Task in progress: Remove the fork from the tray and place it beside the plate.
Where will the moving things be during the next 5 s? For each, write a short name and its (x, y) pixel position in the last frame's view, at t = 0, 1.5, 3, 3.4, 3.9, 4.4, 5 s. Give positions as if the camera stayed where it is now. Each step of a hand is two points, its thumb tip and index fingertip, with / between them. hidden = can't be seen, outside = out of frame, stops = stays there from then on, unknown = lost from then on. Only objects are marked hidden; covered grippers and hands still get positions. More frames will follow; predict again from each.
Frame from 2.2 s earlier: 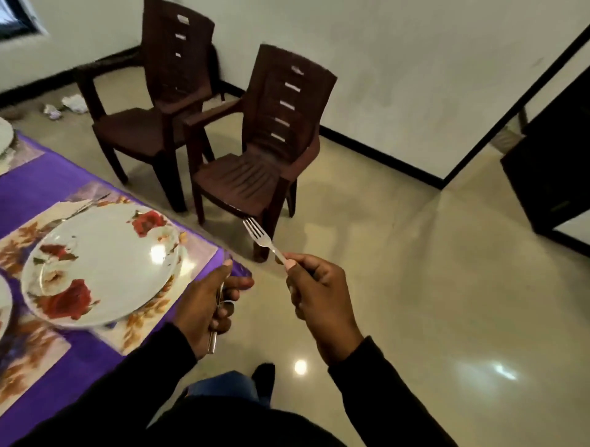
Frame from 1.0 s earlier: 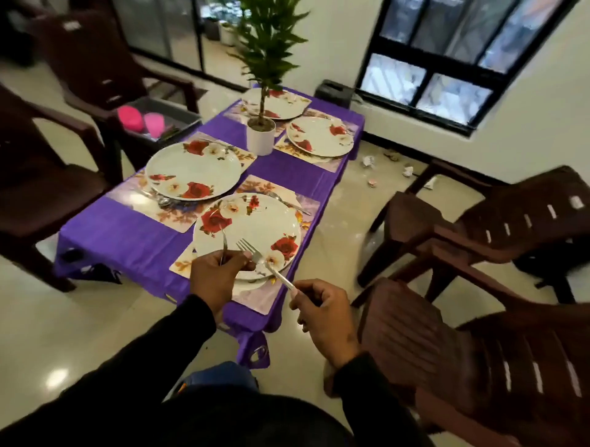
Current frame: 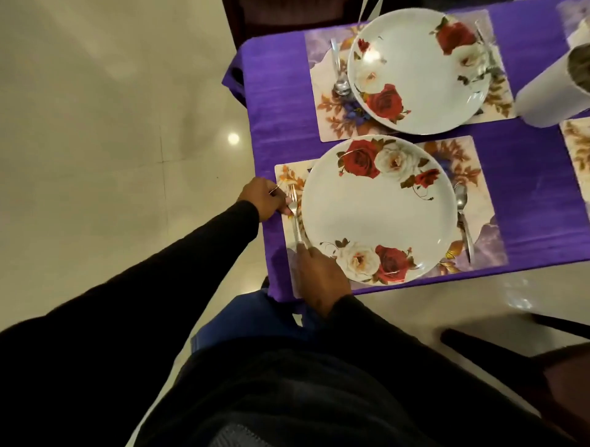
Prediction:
silver fork: (274, 190) (273, 190) (303, 249) (313, 245) (418, 229) stops
silver spoon: (465, 221) (465, 221) (465, 221) (464, 222) (460, 220) (458, 209) (455, 199)
left hand: (289, 199)/(286, 205) (292, 195)/(276, 196) (322, 247)/(315, 255) (334, 238)/(327, 250) (433, 235)/(420, 242) (427, 238)/(417, 243) (432, 234)/(423, 245)
right hand: (296, 265)/(298, 247) (290, 282)/(291, 254) (452, 213)/(453, 218) (474, 204)/(473, 208) (458, 214)/(462, 220) (459, 200)/(461, 205) (454, 187)/(458, 191)

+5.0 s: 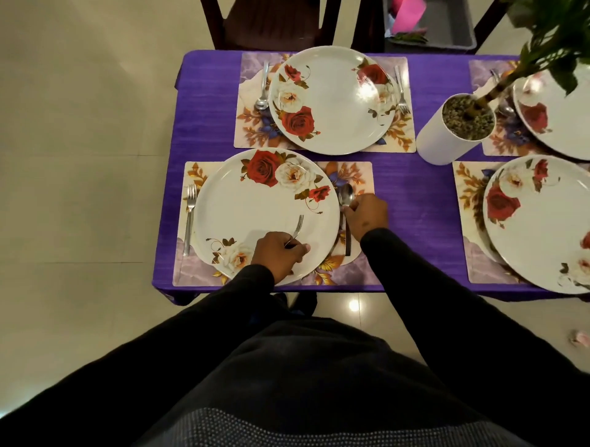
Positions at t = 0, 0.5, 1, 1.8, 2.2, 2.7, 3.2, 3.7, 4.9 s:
silver fork: (293, 238) (337, 224) (447, 222) (475, 229) (476, 229) (475, 231) (481, 225) stops
left hand: (307, 243)/(300, 253) (329, 218)/(346, 238) (450, 204)/(462, 215) (472, 215)/(469, 223) (469, 215)/(466, 223) (477, 210)/(469, 220) (492, 220)/(490, 230) (506, 218)/(487, 226) outside
right hand: (346, 206)/(351, 211) (358, 235)/(358, 245) (470, 233)/(464, 249) (489, 251)/(482, 246) (494, 244)/(484, 240) (516, 233)/(505, 230) (528, 258)/(532, 221) (539, 251)/(542, 221) outside

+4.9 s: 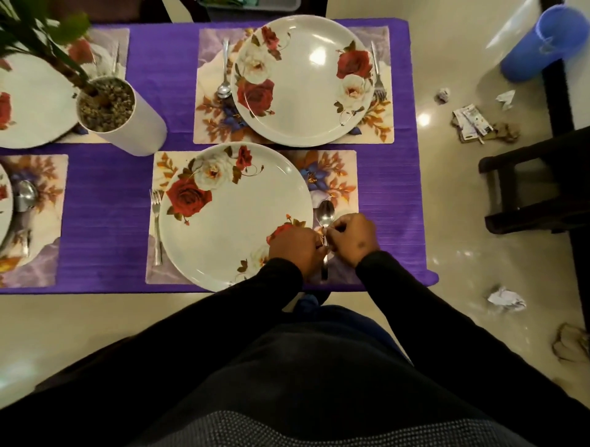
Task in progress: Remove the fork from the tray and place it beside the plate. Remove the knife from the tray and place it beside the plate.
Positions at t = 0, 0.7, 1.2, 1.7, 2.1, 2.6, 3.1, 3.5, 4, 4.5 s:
silver spoon: (324, 238) (324, 229) (322, 226) (322, 223) (322, 223) (322, 223) (322, 223) (322, 223) hidden hidden
left hand: (327, 238)/(314, 248) (325, 234)/(310, 243) (325, 232)/(307, 236) (310, 215)/(300, 234) (342, 225)/(340, 232) (518, 221)/(510, 232) outside outside outside outside
right hand: (328, 229)/(329, 236) (331, 211)/(333, 216) (330, 207)/(331, 210) (350, 198)/(349, 209) (392, 222)/(389, 239) (567, 227)/(552, 237) outside outside outside outside

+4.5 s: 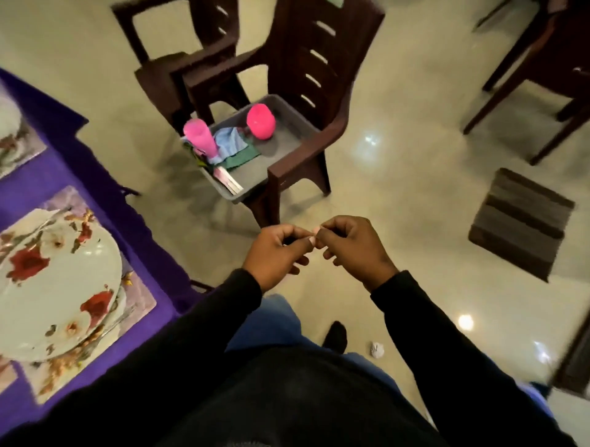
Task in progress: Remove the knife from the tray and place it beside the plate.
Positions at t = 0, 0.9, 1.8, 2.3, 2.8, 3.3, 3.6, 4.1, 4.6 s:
silver table knife: (230, 182) (230, 182) (224, 178) (228, 171) (217, 143) (170, 146) (131, 175) (56, 206) (19, 198)
silver table knife: hidden hidden hidden hidden (214, 144) (166, 171) (127, 204) (73, 253) (39, 240)
silver table knife: hidden (196, 150) (221, 178) (223, 169) (212, 146) (165, 174) (129, 214) (80, 261) (44, 246)
silver table knife: hidden (198, 148) (221, 177) (223, 168) (213, 145) (169, 172) (130, 209) (79, 258) (43, 243)
left hand: (312, 238)/(314, 242) (219, 155)/(222, 151) (227, 176)/(220, 185) (229, 174)/(232, 171) (218, 133)/(220, 145) (164, 164)/(173, 162) (122, 204)/(132, 198) (66, 250)/(75, 243) (33, 235)/(36, 233)
right hand: (319, 228)/(315, 238) (225, 149)/(224, 153) (230, 175)/(227, 173) (231, 173)/(230, 172) (212, 140)/(214, 141) (163, 149)/(167, 145) (125, 179)/(126, 182) (61, 212)/(59, 214) (34, 210)/(30, 209)

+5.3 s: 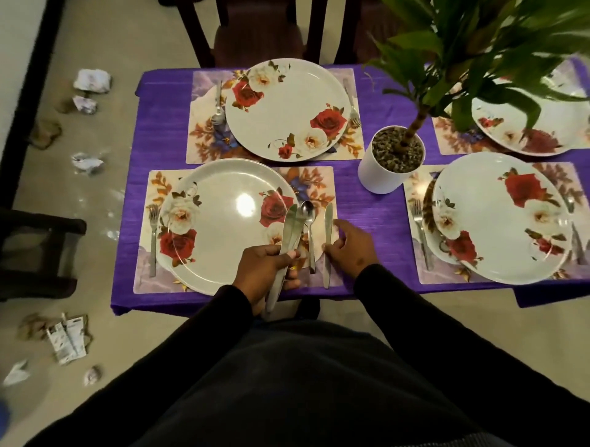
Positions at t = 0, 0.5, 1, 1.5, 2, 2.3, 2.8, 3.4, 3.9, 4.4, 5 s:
silver table knife: (288, 258) (296, 256) (295, 253) (297, 250) (296, 239) (298, 196) (261, 159) (304, 169) (511, 216) outside outside
silver table knife: (281, 258) (290, 256) (288, 253) (290, 250) (288, 240) (286, 199) (250, 159) (288, 168) (461, 214) (558, 205) outside
silver table knife: (285, 258) (293, 256) (292, 253) (294, 250) (291, 240) (290, 198) (258, 160) (298, 169) (467, 214) (563, 206) outside
left hand: (293, 253)/(299, 254) (301, 254)/(306, 254) (299, 251)/(304, 253) (302, 248)/(307, 250) (301, 231)/(308, 233) (299, 188)/(305, 189) (263, 140)/(268, 130) (305, 153)/(311, 149) (480, 202)/(471, 199) (570, 194)/(566, 190) outside
right hand: (323, 243)/(334, 223) (324, 260)/(326, 221) (324, 274)/(322, 220) (325, 269)/(324, 215) (323, 230)/(335, 199) (309, 175)/(305, 172) (268, 136)/(265, 141) (314, 160)/(308, 156) (487, 204)/(481, 209) outside/(589, 200) outside

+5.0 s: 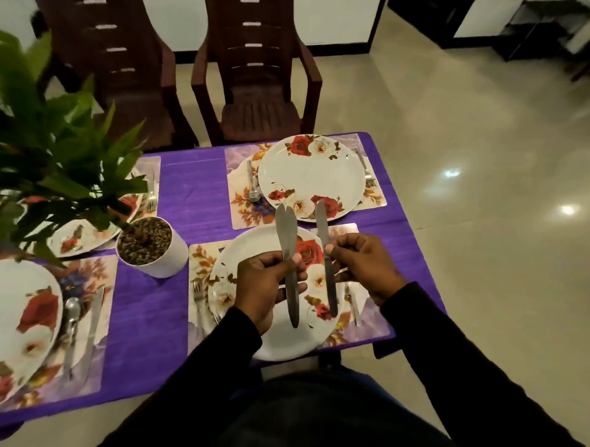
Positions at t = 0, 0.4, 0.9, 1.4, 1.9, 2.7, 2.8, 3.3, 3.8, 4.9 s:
silver table knife: (327, 258) (366, 278) (365, 282) stops
silver table knife: (288, 265) (337, 277) (351, 287) (360, 291) (362, 292) (367, 290) (368, 291) (369, 290) (358, 286) (509, 216)
silver table knife: (292, 265) (341, 277) (355, 286) (364, 291) (366, 291) (371, 289) (372, 290) (373, 289) (362, 285) (533, 212)
left hand: (297, 259)/(300, 261) (347, 269)/(346, 273) (360, 279)/(360, 282) (369, 282)/(368, 284) (371, 282)/(370, 285) (376, 280)/(374, 282) (376, 280)/(375, 282) (378, 280)/(375, 282) (367, 276)/(363, 275) (518, 207)/(515, 213)
right hand: (327, 249)/(326, 253) (367, 276)/(371, 280) (364, 278)/(367, 283) (363, 283)/(363, 254) (361, 291)/(356, 259) (360, 289)/(362, 250) (363, 290)/(362, 250) (361, 292)/(357, 256) (371, 266)/(366, 263) (538, 218)/(532, 224)

